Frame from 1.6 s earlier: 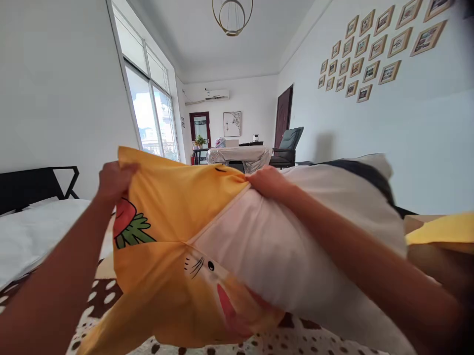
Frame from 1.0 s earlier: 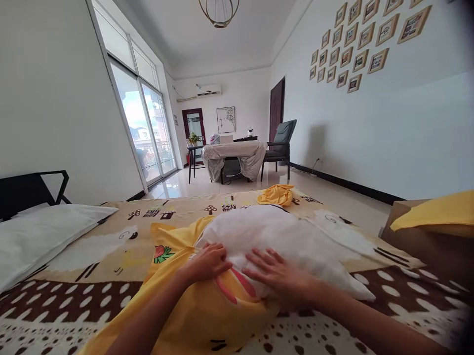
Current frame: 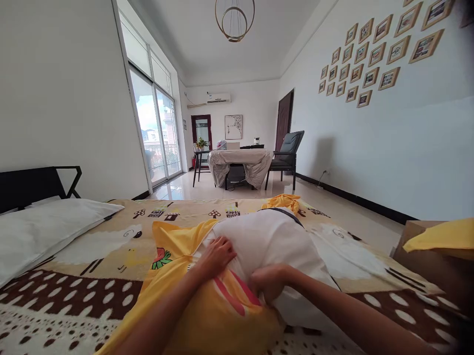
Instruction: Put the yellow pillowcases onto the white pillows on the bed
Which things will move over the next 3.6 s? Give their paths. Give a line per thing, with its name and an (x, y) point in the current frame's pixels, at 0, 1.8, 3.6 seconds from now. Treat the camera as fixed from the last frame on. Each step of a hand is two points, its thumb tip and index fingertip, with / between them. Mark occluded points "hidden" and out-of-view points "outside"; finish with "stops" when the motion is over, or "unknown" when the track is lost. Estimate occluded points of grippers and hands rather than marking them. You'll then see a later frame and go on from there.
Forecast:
yellow pillowcase with rabbit and carrot print: (193, 301) (185, 268) (183, 274)
white pillow with navy band: (274, 256) (278, 261) (300, 284)
left hand: (238, 257)/(233, 259) (234, 237)/(238, 236) (146, 218)/(134, 225)

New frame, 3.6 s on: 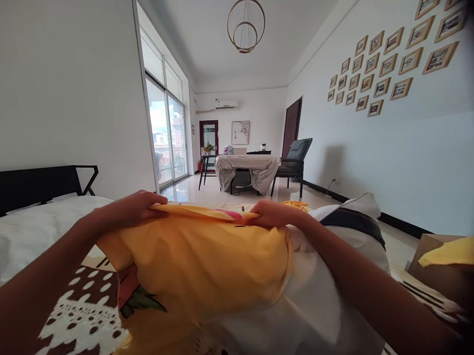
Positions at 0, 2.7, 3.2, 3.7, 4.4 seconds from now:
yellow pillowcase with rabbit and carrot print: (200, 266) (249, 164) (250, 224) (251, 222) (247, 239)
white pillow with navy band: (311, 281) (306, 202) (269, 261) (268, 259) (269, 291)
left hand: (168, 214)/(156, 219) (181, 203)/(183, 201) (195, 241)/(194, 241) (243, 263)/(231, 241) (209, 288)/(218, 276)
right hand: (245, 224)/(260, 228) (285, 170)/(286, 163) (282, 213)/(282, 208) (297, 249)/(292, 245) (312, 265)/(309, 254)

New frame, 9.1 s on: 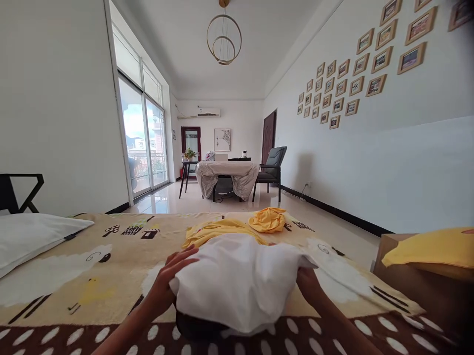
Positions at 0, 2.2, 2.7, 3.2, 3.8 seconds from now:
white pillow with navy band: (237, 281) (238, 289) (240, 300) (233, 294) (236, 299)
left hand: (191, 278)/(201, 262) (215, 262)/(219, 273) (221, 249)/(225, 263) (228, 257)/(230, 271) (239, 276)/(237, 277)
right hand: (280, 260)/(280, 261) (229, 305)/(229, 316) (236, 281)/(235, 289) (237, 256)/(238, 264) (236, 283)/(235, 281)

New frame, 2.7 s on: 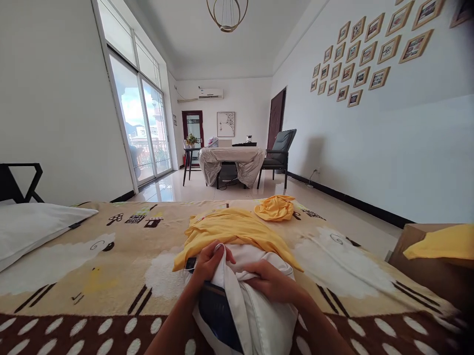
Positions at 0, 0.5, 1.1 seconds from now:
white pillow with navy band: (248, 301) (240, 295) (243, 302)
left hand: (226, 245)/(230, 260) (234, 255)/(236, 269) (247, 279)/(245, 279)
right hand: (244, 280)/(242, 288) (245, 254)/(246, 262) (245, 286)/(242, 281)

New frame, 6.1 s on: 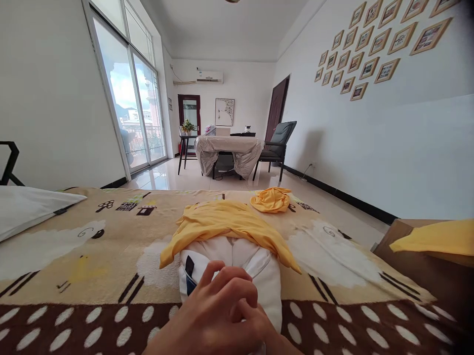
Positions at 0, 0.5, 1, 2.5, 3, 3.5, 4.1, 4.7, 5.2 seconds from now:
yellow pillowcase with rabbit and carrot print: (226, 223) (226, 223) hidden (211, 229) (211, 229) (211, 229) (217, 224) (202, 225) (183, 237)
white pillow with navy band: (237, 271) (246, 279) (246, 311) (249, 306) (234, 294) (227, 293) (234, 287) (234, 284) (240, 270)
left hand: (252, 319)/(260, 336) (235, 271)/(241, 282) unknown

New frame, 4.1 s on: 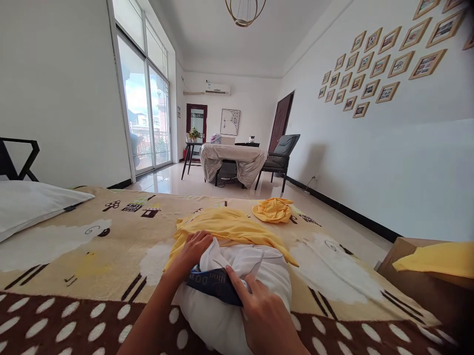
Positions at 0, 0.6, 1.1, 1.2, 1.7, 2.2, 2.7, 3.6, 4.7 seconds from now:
yellow pillowcase with rabbit and carrot print: (224, 227) (211, 227) (197, 235) (195, 236) (195, 232) (190, 235) (184, 230) (166, 243) (148, 232)
white pillow with navy band: (236, 291) (235, 289) (241, 276) (242, 274) (251, 263) (251, 275) (245, 266) (237, 266) (169, 312)
left hand: (210, 246)/(215, 244) (205, 237)/(208, 235) (214, 245)/(218, 243) (212, 245)/(217, 241) (207, 248)/(210, 250) (215, 252)/(220, 254) (212, 244)/(216, 248) (202, 244)/(213, 244) (161, 221)/(167, 228)
right hand: (252, 310)/(226, 266) (242, 270)/(223, 252) (243, 248)/(235, 238) (250, 245)/(243, 236) (271, 239)/(266, 230) (269, 262)/(272, 236) (230, 259)/(232, 238) (197, 294)/(193, 276) (180, 304)/(173, 258)

